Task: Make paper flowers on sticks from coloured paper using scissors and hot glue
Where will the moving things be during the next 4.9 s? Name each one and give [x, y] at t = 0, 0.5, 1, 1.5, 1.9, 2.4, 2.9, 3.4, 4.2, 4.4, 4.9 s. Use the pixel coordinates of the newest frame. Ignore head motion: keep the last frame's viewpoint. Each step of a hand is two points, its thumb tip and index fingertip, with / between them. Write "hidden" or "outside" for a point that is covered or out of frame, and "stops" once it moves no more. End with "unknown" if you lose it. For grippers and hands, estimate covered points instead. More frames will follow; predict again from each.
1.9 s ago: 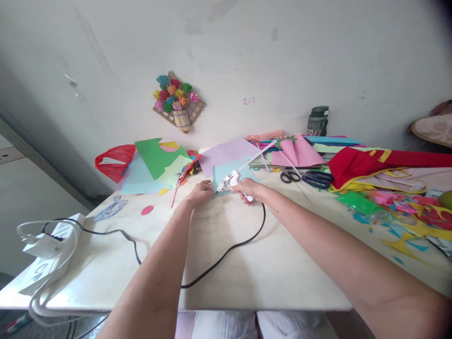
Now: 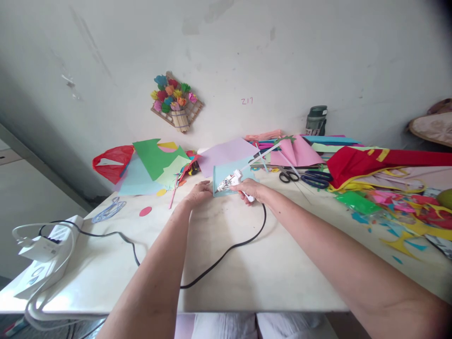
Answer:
white hot glue gun: [233, 178] [232, 179] [231, 178] [239, 170] stops
left hand: [211, 194]/[214, 195] [211, 194]/[214, 195] [212, 193]/[214, 195] [212, 188]/[211, 188] [210, 191]/[212, 194] [210, 191]/[211, 193] [212, 193]/[212, 194] [215, 191]/[217, 192] [218, 192]/[218, 184] stops
right hand: [230, 188]/[239, 192] [229, 189]/[237, 192] [228, 187]/[237, 191] [233, 175]/[237, 181] [230, 175]/[233, 182] stops

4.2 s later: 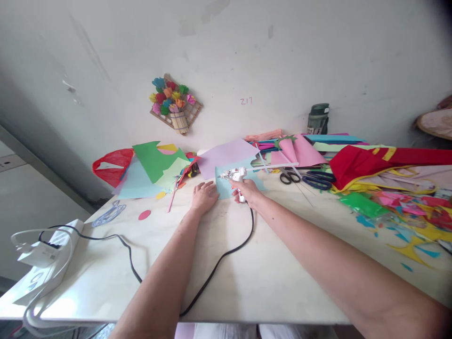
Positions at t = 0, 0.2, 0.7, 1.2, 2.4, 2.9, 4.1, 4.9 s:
white hot glue gun: [237, 174] [238, 174] [238, 174] [240, 173] [231, 161] [232, 165] stops
left hand: [218, 194]/[217, 187] [218, 194]/[219, 184] [217, 194]/[221, 185] [221, 193]/[222, 185] [221, 192]/[218, 180] [220, 186]/[216, 176] [214, 192]/[217, 179] [219, 179]/[221, 174]
right hand: [229, 180]/[232, 186] [229, 180]/[232, 186] [230, 179]/[233, 186] [232, 178]/[234, 184] [224, 163]/[226, 169] [226, 167]/[226, 172] stops

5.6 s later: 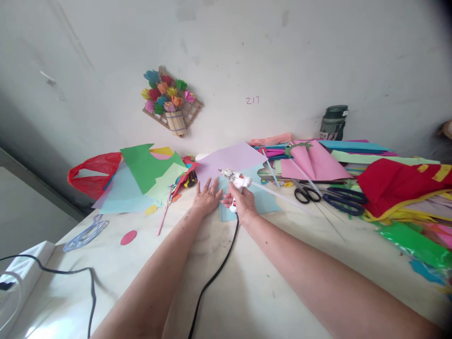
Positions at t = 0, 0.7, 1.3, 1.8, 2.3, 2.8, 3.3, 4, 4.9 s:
white hot glue gun: [237, 180] [238, 180] [238, 180] [238, 181] [238, 180] [237, 176] [214, 184] [175, 208] [175, 218]
left hand: [219, 192]/[221, 183] [218, 186]/[221, 179] [219, 185]/[222, 179] [216, 184]/[215, 175] [220, 194]/[221, 185] [220, 214]/[222, 201] [218, 210]/[218, 208] [183, 220]/[181, 227] [208, 193]/[212, 198]

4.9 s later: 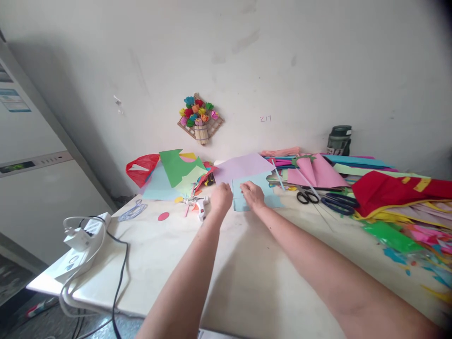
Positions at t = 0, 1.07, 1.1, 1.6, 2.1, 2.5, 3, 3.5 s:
left hand: [227, 186]/[228, 191] [231, 201]/[231, 201] [231, 201]/[232, 202] [231, 200]/[228, 204] [243, 205]/[243, 200] [245, 205]/[245, 197] [246, 209]/[245, 204] [252, 211]/[245, 203]
right hand: [243, 186]/[240, 189] [242, 199]/[241, 200] [241, 199]/[240, 199] [246, 199]/[241, 195] [246, 198]/[241, 191] [237, 194]/[234, 194] [235, 188]/[232, 187] [234, 186]/[231, 183]

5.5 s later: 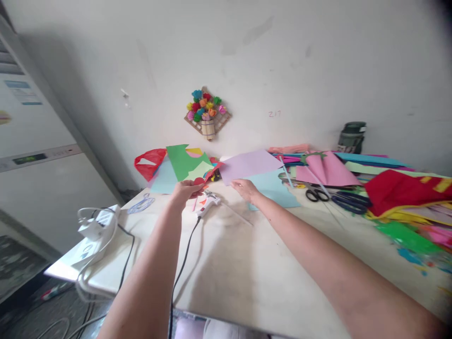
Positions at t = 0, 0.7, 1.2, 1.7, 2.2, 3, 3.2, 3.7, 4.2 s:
red paper circle: [199, 184] [267, 191] [271, 192] [268, 191] [266, 194] [262, 193] [267, 194] stops
small yellow paper flower: [299, 186] hidden hidden [299, 177] [276, 175] [263, 190] [268, 191] stops
left hand: [204, 185]/[200, 187] [271, 187]/[266, 191] [274, 190]/[270, 192] [271, 190]/[267, 192] [265, 193]/[266, 192] [264, 190]/[262, 191] [268, 191]/[264, 191] [271, 192]/[267, 194] [272, 192]/[266, 195]
right hand: [229, 184]/[227, 187] [294, 175]/[291, 176] [303, 182]/[300, 183] [302, 177]/[301, 177] [279, 178]/[275, 178] [270, 188]/[266, 183] [273, 183]/[269, 188] [271, 189]/[272, 193] [276, 185]/[274, 192]

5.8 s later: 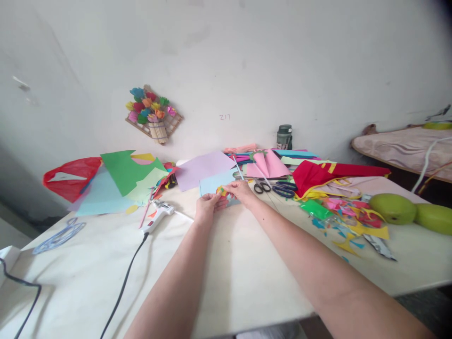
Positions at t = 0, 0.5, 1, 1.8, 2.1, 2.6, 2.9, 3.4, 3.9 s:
red paper circle: [220, 194] [221, 194] [221, 191] hidden hidden hidden hidden hidden [253, 179]
small yellow paper flower: [222, 191] [245, 174] [242, 180] [238, 189] [238, 189] [238, 189] [238, 189] [231, 189] [223, 188]
left hand: [222, 192]/[218, 197] [222, 192]/[216, 197] [223, 192]/[219, 194] [225, 197]/[220, 196] [224, 196]/[220, 196] [213, 190]/[211, 190] [217, 194]/[216, 193] [199, 192]/[200, 191] [213, 189]/[214, 194]
right hand: [223, 187]/[225, 192] [248, 172]/[247, 177] [231, 182]/[233, 189] [256, 173]/[256, 174] [240, 183]/[240, 183] [240, 189]/[234, 183] [237, 191]/[237, 189] [239, 185]/[239, 188] [227, 185]/[226, 189]

